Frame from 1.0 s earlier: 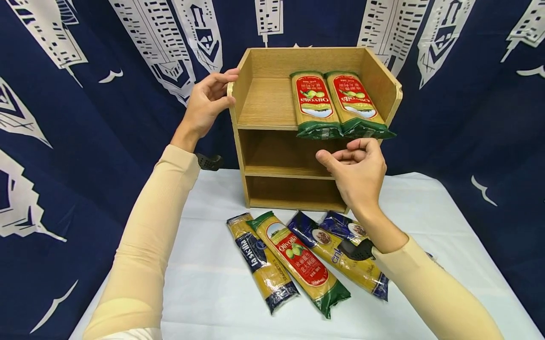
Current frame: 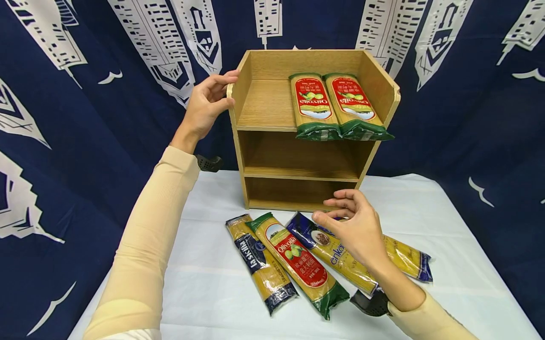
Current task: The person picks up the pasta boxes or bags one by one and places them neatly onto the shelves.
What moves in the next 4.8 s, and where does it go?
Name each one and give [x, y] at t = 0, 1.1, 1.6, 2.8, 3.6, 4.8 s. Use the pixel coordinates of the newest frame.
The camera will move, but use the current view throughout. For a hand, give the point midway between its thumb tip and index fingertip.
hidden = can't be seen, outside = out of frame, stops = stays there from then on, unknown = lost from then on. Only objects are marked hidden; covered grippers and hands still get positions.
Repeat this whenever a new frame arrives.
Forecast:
green and red Olivoila spaghetti bag: [296, 263] [294, 262] [294, 261] [301, 248] [321, 243] [330, 254]
right hand: [329, 205] [308, 266] [312, 271] [323, 258] [347, 236] [341, 242]

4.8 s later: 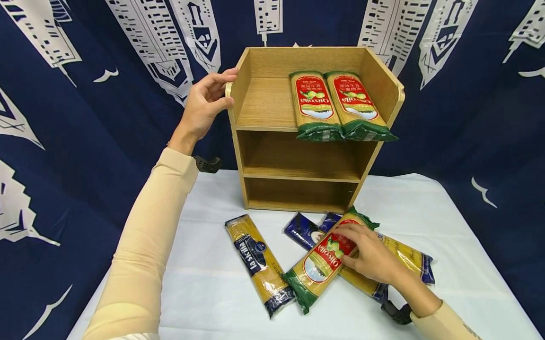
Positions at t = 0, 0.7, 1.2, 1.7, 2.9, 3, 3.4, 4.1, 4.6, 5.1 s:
green and red Olivoila spaghetti bag: [331, 256] [331, 256] [331, 256] [332, 257] [340, 264] [340, 265] [339, 266] [330, 263] [312, 256] [292, 236]
right hand: [342, 244] [350, 259] [341, 275] [330, 268] [335, 276] [335, 278] [336, 282] [334, 284] [322, 279] [304, 262]

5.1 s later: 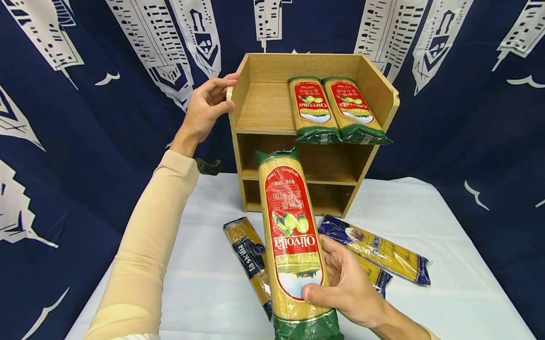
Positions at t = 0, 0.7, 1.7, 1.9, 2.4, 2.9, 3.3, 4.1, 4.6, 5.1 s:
green and red Olivoila spaghetti bag: [292, 236] [279, 194] [275, 147] [275, 140] [274, 138] [274, 141] [273, 140] [272, 115] [273, 108] [272, 106]
right hand: [303, 261] [286, 214] [282, 163] [282, 154] [286, 157] [287, 170] [279, 168] [290, 133] [290, 127] [288, 125]

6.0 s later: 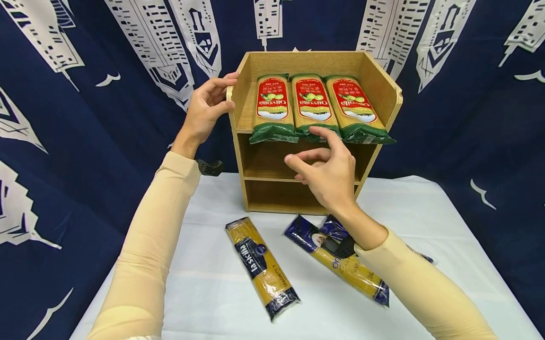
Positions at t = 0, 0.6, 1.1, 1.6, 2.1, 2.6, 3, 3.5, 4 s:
blue and yellow Ankara spaghetti bag: [338, 229] [338, 229] [338, 229] [338, 229] [375, 243] [377, 244] [377, 240] [378, 234] [377, 232]
right hand: [303, 143] [344, 185] [370, 199] [383, 234] [397, 264] [403, 273] [405, 259] [399, 241] [375, 232]

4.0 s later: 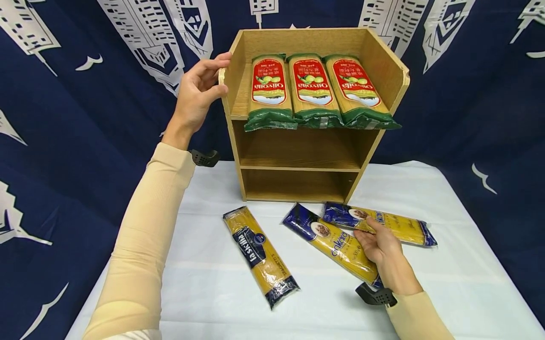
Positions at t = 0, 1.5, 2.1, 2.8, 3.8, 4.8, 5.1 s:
blue and yellow Ankara spaghetti bag: [380, 225] [390, 221] [391, 223] [388, 226] [358, 226] [353, 192] [353, 186]
right hand: [375, 220] [381, 222] [385, 229] [386, 239] [368, 244] [365, 208] [364, 202]

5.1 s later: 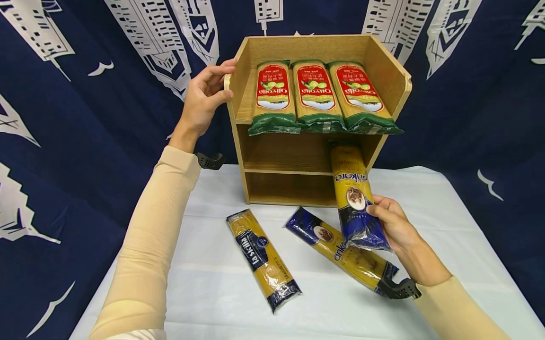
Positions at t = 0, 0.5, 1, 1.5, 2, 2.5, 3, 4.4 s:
blue and yellow Ankara spaghetti bag: [355, 190] [351, 175] [348, 168] [347, 169] [348, 169] [347, 169] [345, 160] [343, 150]
right hand: [367, 206] [365, 190] [365, 182] [368, 191] [369, 207] [365, 202] [361, 192] [361, 173]

